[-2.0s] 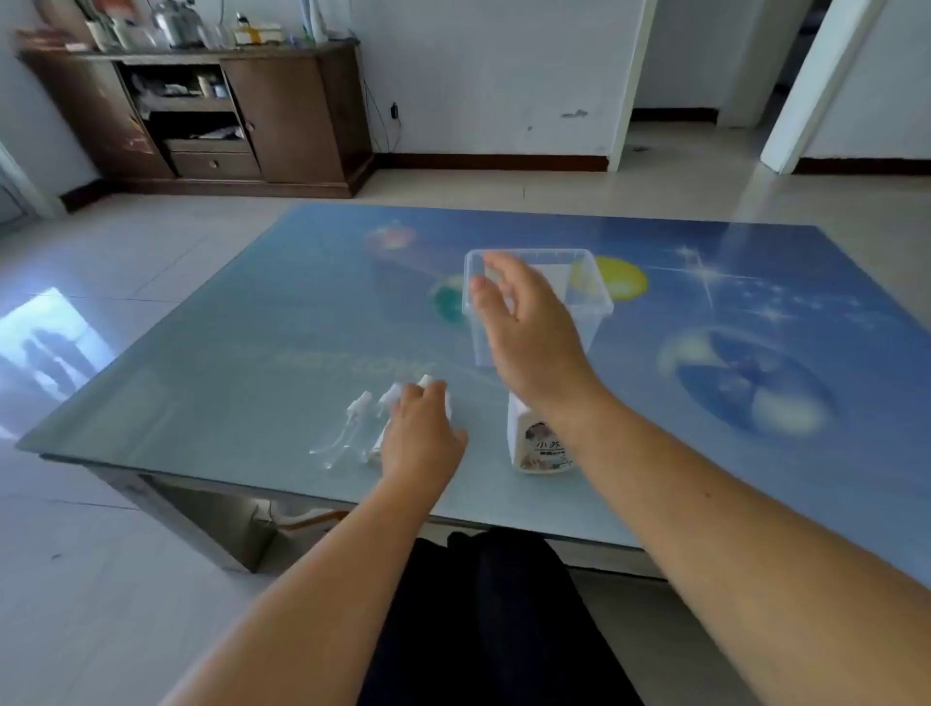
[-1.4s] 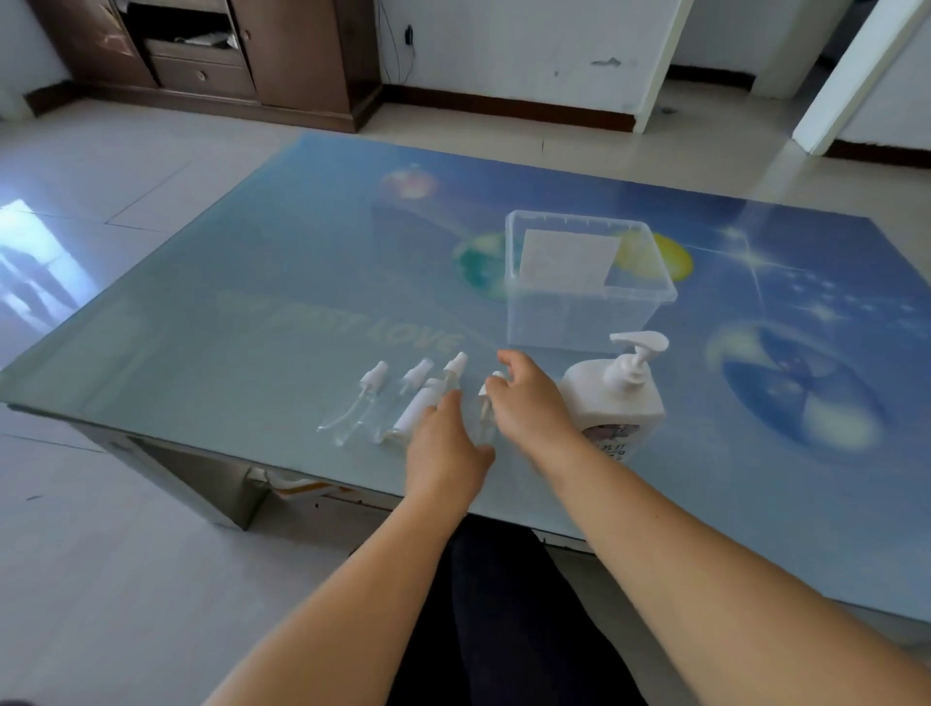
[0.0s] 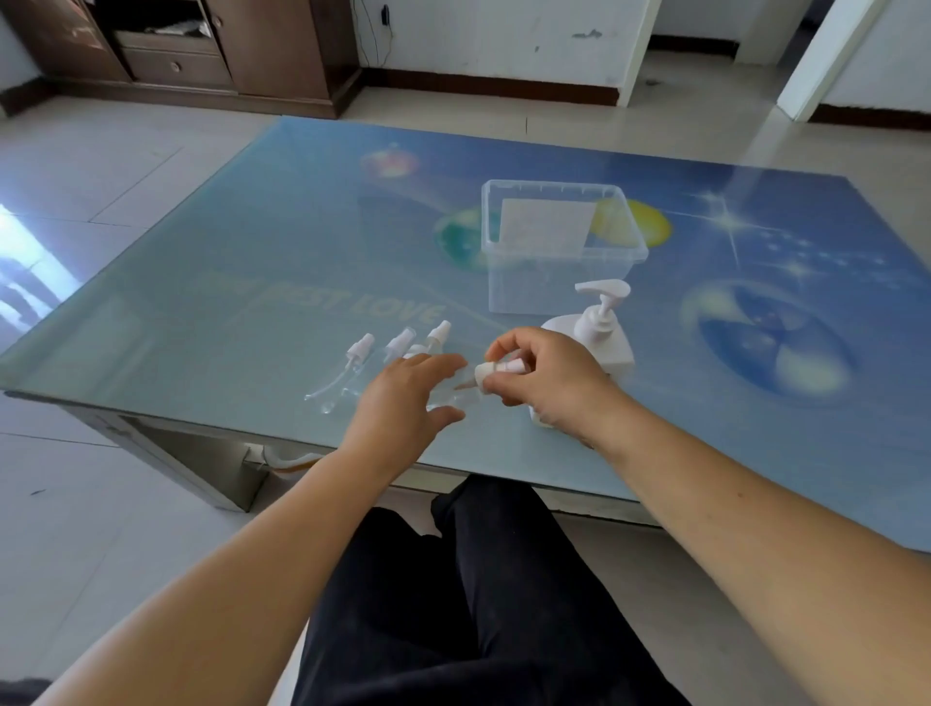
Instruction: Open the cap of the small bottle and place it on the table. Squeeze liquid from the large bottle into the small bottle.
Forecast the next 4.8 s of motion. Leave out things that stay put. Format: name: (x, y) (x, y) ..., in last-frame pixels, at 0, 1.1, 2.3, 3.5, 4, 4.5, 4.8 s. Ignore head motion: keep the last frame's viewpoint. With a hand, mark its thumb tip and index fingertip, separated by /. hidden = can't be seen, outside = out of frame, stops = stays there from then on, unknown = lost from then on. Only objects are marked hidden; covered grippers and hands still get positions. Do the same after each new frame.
small clear plastic bottle: (441, 397) (511, 380) (519, 349) (537, 349) (539, 342) (545, 328) (538, 327)
white spray cap with dip tube: (498, 373) (587, 354) (734, 246) hidden (659, 408) stops
left hand: (463, 405)/(462, 355) (525, 394)/(528, 338) (534, 359)/(517, 326) (552, 364)/(534, 328) (550, 347)/(532, 308) (547, 328)/(543, 279) (540, 343)/(541, 290)
right hand: (479, 373)/(487, 364) (551, 361)/(560, 341) (712, 244)/(721, 227) (647, 355)/(676, 341) (609, 184)/(596, 202) (585, 210)/(589, 235) (583, 216)/(584, 239)

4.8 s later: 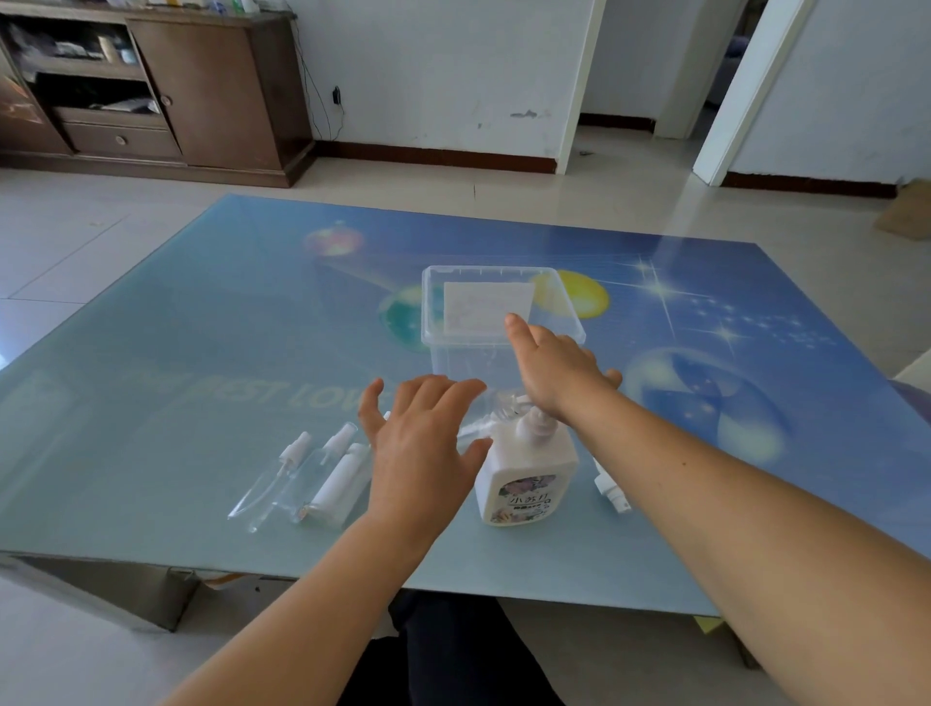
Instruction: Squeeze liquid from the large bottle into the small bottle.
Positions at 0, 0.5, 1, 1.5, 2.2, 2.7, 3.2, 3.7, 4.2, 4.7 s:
left hand: (480, 446)/(477, 393) (477, 452)/(477, 397) (480, 448)/(472, 392) (482, 451)/(477, 392) (487, 452)/(480, 397) stops
right hand: (515, 314)/(521, 329) (501, 309)/(519, 327) (521, 308)/(536, 340) (516, 312)/(533, 339) (510, 307)/(526, 334) (494, 317)/(510, 305) (495, 318)/(514, 302) (489, 309)/(500, 308) (490, 301)/(501, 304) (491, 305)/(495, 315)

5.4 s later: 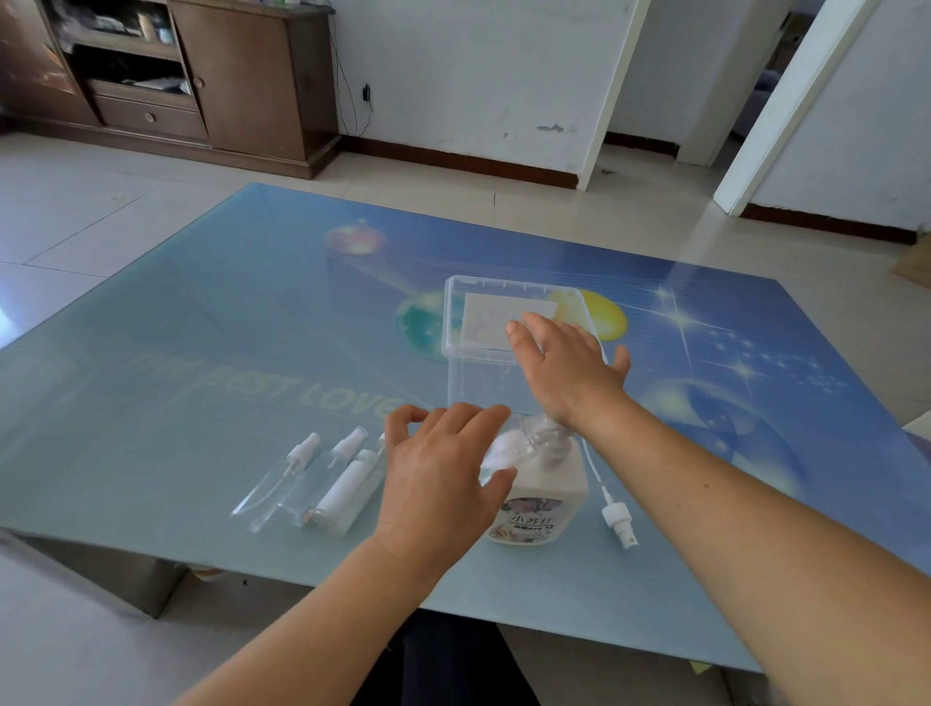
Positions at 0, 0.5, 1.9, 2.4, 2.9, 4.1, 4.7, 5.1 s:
right hand: (516, 318)/(520, 317) (517, 328)/(518, 337) (507, 319)/(514, 320) (508, 334)/(516, 343) (505, 340)/(513, 352) (508, 335)/(516, 349) (514, 335)/(515, 357) (515, 324)/(513, 336)

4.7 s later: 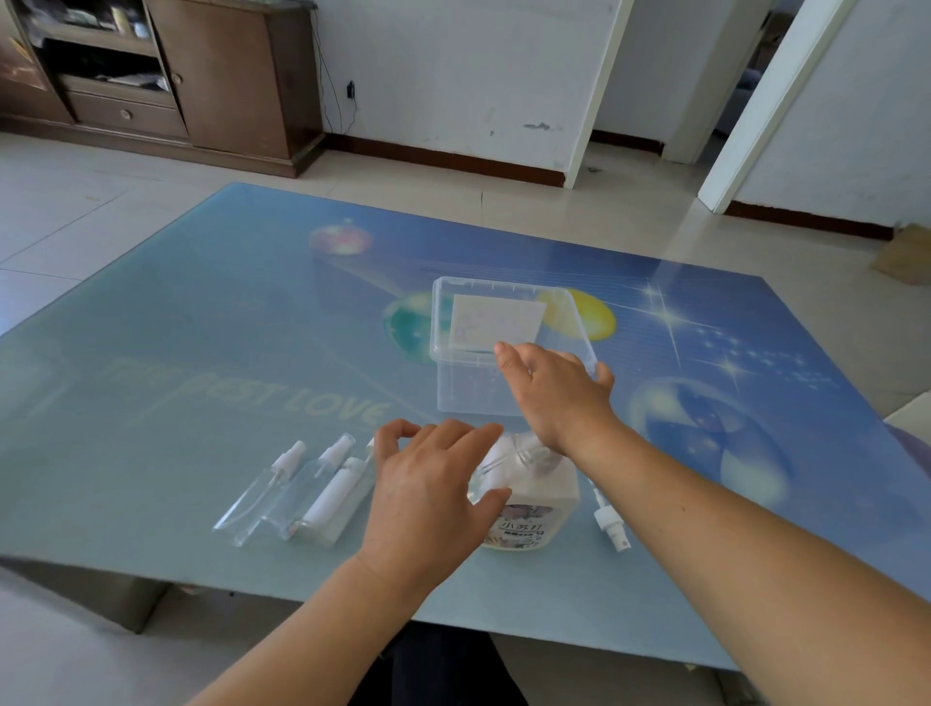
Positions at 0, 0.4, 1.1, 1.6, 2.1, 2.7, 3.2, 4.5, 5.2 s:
right hand: (504, 339)/(505, 361) (505, 328)/(503, 340) (499, 334)/(500, 351) (499, 326)/(499, 343) (494, 340)/(497, 352) (499, 342)/(502, 358) (507, 354)/(509, 377) (496, 351)/(506, 334) (497, 350)/(505, 337)

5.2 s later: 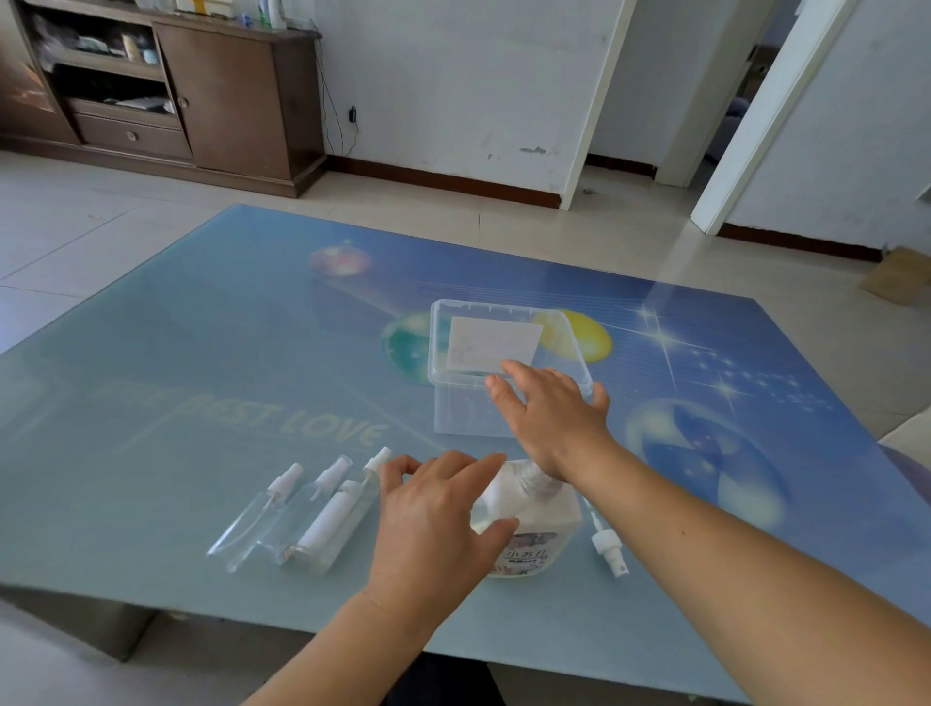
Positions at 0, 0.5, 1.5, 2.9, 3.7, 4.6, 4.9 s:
left hand: (515, 526)/(508, 468) (521, 517)/(512, 463) (527, 517)/(510, 458) (530, 519)/(514, 468) (528, 522)/(515, 477) (531, 514)/(514, 464) (529, 522)/(516, 474)
right hand: (494, 373)/(501, 359) (494, 372)/(497, 364) (490, 360)/(491, 347) (492, 368)/(492, 333) (491, 377)/(494, 347) (486, 363)/(491, 329) (489, 376)/(493, 348)

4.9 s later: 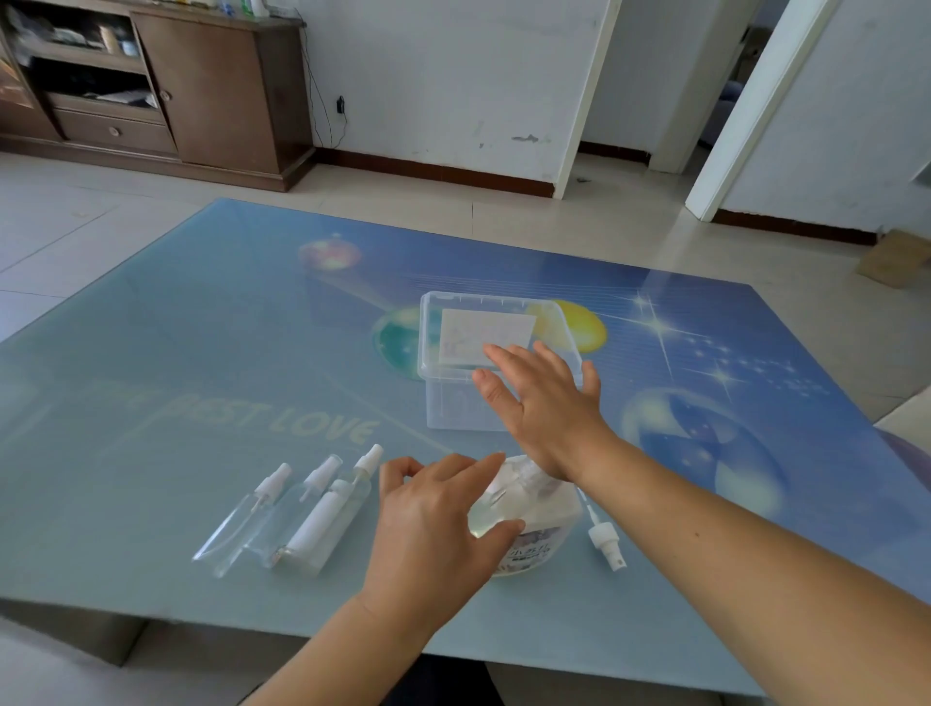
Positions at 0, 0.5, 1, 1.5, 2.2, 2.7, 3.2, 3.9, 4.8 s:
right hand: (479, 370)/(485, 340) (480, 360)/(482, 332) (475, 354)/(475, 325) (479, 358)/(482, 334) (477, 351)/(476, 325) (481, 360)/(484, 339) (481, 372)/(483, 352) (480, 366)/(481, 347) (486, 356)/(485, 341)

